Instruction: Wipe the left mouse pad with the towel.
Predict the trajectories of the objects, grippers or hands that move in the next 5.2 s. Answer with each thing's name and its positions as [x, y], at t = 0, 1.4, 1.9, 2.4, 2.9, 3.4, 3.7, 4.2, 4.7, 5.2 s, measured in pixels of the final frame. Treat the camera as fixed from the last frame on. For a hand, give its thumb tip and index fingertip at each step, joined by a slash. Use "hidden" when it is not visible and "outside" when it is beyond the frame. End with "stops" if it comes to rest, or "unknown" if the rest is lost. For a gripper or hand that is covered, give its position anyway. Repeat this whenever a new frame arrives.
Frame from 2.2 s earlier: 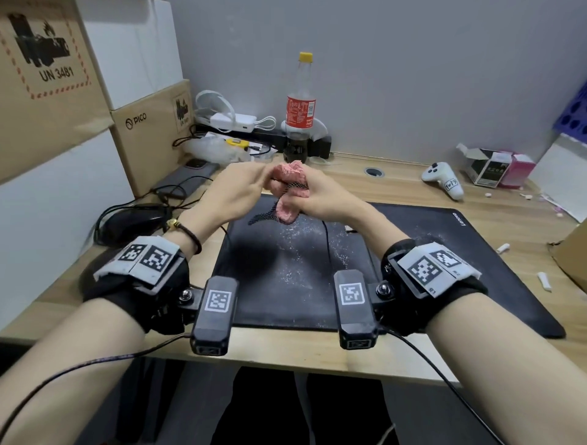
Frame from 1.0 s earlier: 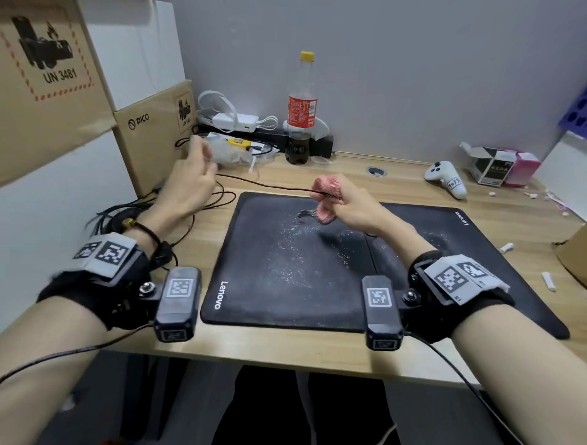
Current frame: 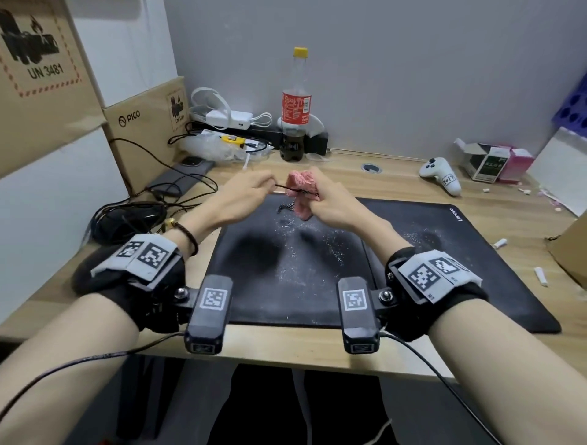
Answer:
pink towel: [301, 192] [289, 205] [303, 190] [310, 190] [293, 185] [299, 181] [287, 199] [286, 205] [248, 199] [322, 207]
black mouse cable: [220, 188] [181, 187] [170, 188] [178, 189] [172, 193] [172, 202] [137, 196] stops
left hand: [274, 183]/[275, 196] [288, 178]/[280, 184] [277, 171]/[271, 185] [270, 158]/[268, 170] [275, 181]/[262, 192] [192, 171]/[194, 172] [225, 179]/[234, 161] [239, 204]/[251, 197] [228, 207]/[250, 202] [225, 217]/[237, 209]
right hand: [307, 201]/[294, 189] [278, 204]/[273, 204] [294, 176]/[289, 187] [305, 186]/[292, 180] [286, 181]/[283, 179] [286, 175]/[296, 183] [282, 191]/[282, 205] [283, 198]/[297, 194] [253, 204]/[255, 204] [328, 212]/[324, 212]

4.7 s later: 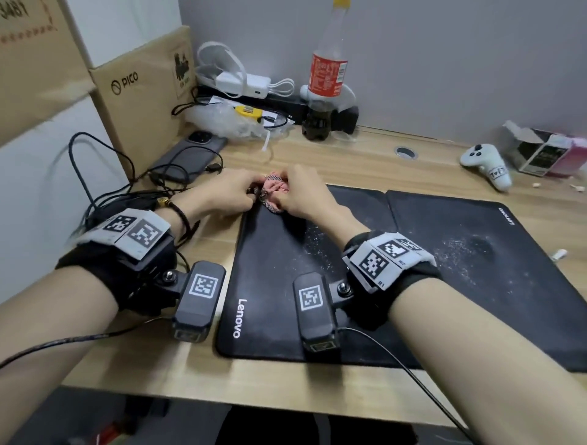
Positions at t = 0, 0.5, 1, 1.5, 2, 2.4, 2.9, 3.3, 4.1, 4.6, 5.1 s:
pink towel: [272, 191] [358, 204] [310, 235] [305, 197] [287, 266] [268, 193] [259, 226] [347, 224] [385, 231] [361, 243] [272, 263]
left hand: [248, 200]/[272, 192] [244, 211]/[256, 200] [244, 212]/[248, 209] [242, 209]/[247, 199] [247, 215]/[246, 199] [237, 211]/[250, 184] [240, 215]/[247, 195] [245, 211]/[240, 198] [244, 211]/[241, 193] [244, 225]/[242, 203] [243, 225]/[245, 204]
right hand: [276, 197]/[281, 198] [365, 210]/[359, 209] [319, 243]/[315, 229] [315, 203]/[303, 196] [287, 278]/[289, 258] [279, 197]/[274, 193] [267, 230]/[261, 222] [362, 235]/[352, 221] [389, 244]/[398, 233] [363, 256]/[370, 246] [274, 277]/[282, 262]

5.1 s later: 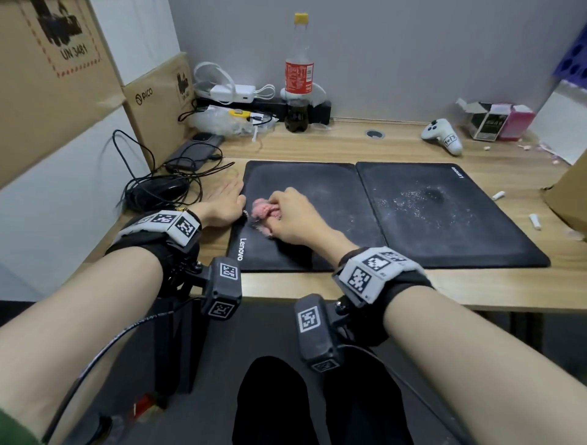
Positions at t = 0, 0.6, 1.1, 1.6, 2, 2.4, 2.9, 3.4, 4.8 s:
pink towel: [263, 214] [272, 225] [257, 228] [263, 240] [353, 242] [358, 209] [339, 163] [329, 195] [280, 194]
left hand: [241, 196]/[241, 183] [233, 208]/[235, 206] [234, 219]/[244, 206] [233, 228]/[241, 208] [234, 231]/[242, 222] [255, 208]/[253, 206] [253, 179]/[261, 169] [258, 192]/[255, 178] [244, 192]/[239, 180]
right hand: [266, 223]/[272, 214] [274, 234]/[277, 222] [262, 237]/[265, 230] [267, 249]/[272, 240] [354, 249]/[359, 238] [361, 215]/[365, 205] [339, 167]/[341, 168] [332, 205]/[340, 199] [279, 205]/[288, 196]

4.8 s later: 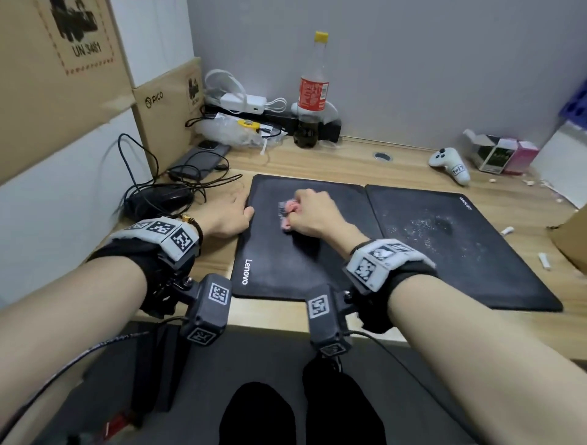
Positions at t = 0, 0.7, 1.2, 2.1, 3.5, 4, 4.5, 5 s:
pink towel: [289, 213] [338, 206] [278, 209] [297, 189] [273, 186] [263, 234] [258, 178] [250, 244]
left hand: [250, 207]/[245, 194] [246, 208]/[243, 186] [247, 207]/[246, 187] [244, 209]/[242, 190] [247, 208]/[247, 187] [241, 210]/[243, 193] [242, 209]/[246, 184] [244, 216]/[247, 214]
right hand: [287, 224]/[297, 216] [339, 216]/[344, 209] [270, 211]/[283, 207] [303, 186]/[308, 178] [283, 195]/[269, 189] [269, 234]/[270, 238] [261, 187]/[257, 178] [262, 253]/[251, 234]

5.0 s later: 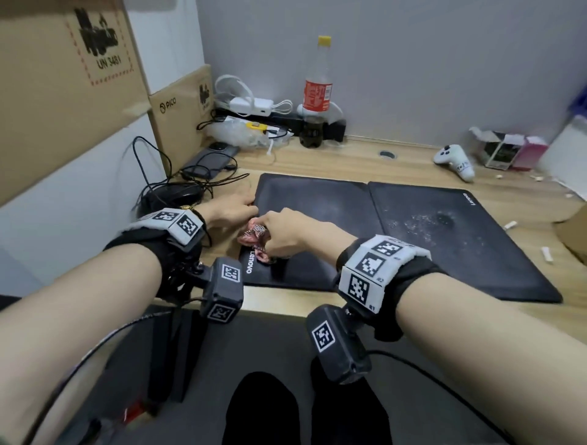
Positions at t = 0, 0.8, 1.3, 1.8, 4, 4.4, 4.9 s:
pink towel: [256, 238] [274, 252] [311, 267] [296, 198] [343, 199] [306, 218] [324, 182]
left hand: [251, 212]/[253, 211] [243, 225]/[248, 215] [247, 222]/[252, 216] [258, 213]/[249, 212] [254, 215]/[246, 217] [259, 212]/[254, 211] [264, 198]/[262, 194]
right hand: [267, 246]/[256, 229] [280, 271]/[272, 253] [325, 273]/[327, 268] [304, 212]/[307, 204] [354, 212]/[342, 188] [314, 237]/[306, 215] [316, 191]/[328, 187]

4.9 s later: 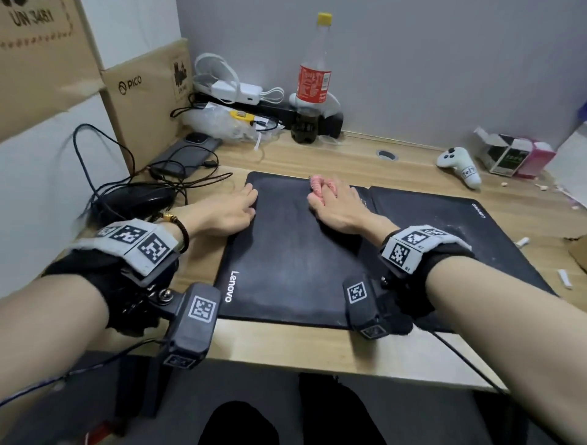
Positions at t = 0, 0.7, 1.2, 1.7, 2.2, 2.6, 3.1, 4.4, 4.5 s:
pink towel: [319, 186] [339, 241] [279, 188] [331, 210] [283, 177] [290, 195] [326, 182] [342, 232] [342, 233]
left hand: [250, 204]/[247, 198] [247, 211]/[243, 212] [242, 213]/[244, 195] [238, 210]/[236, 191] [236, 206]/[232, 190] [237, 208]/[237, 186] [238, 209]/[239, 191] [220, 251]/[244, 231] [220, 253]/[243, 230]
right hand: [310, 197]/[322, 192] [333, 258]/[336, 230] [273, 202]/[279, 189] [325, 227]/[323, 213] [276, 189]/[283, 177] [293, 217]/[285, 199] [317, 193]/[326, 184] [337, 252]/[334, 227] [335, 249]/[338, 226]

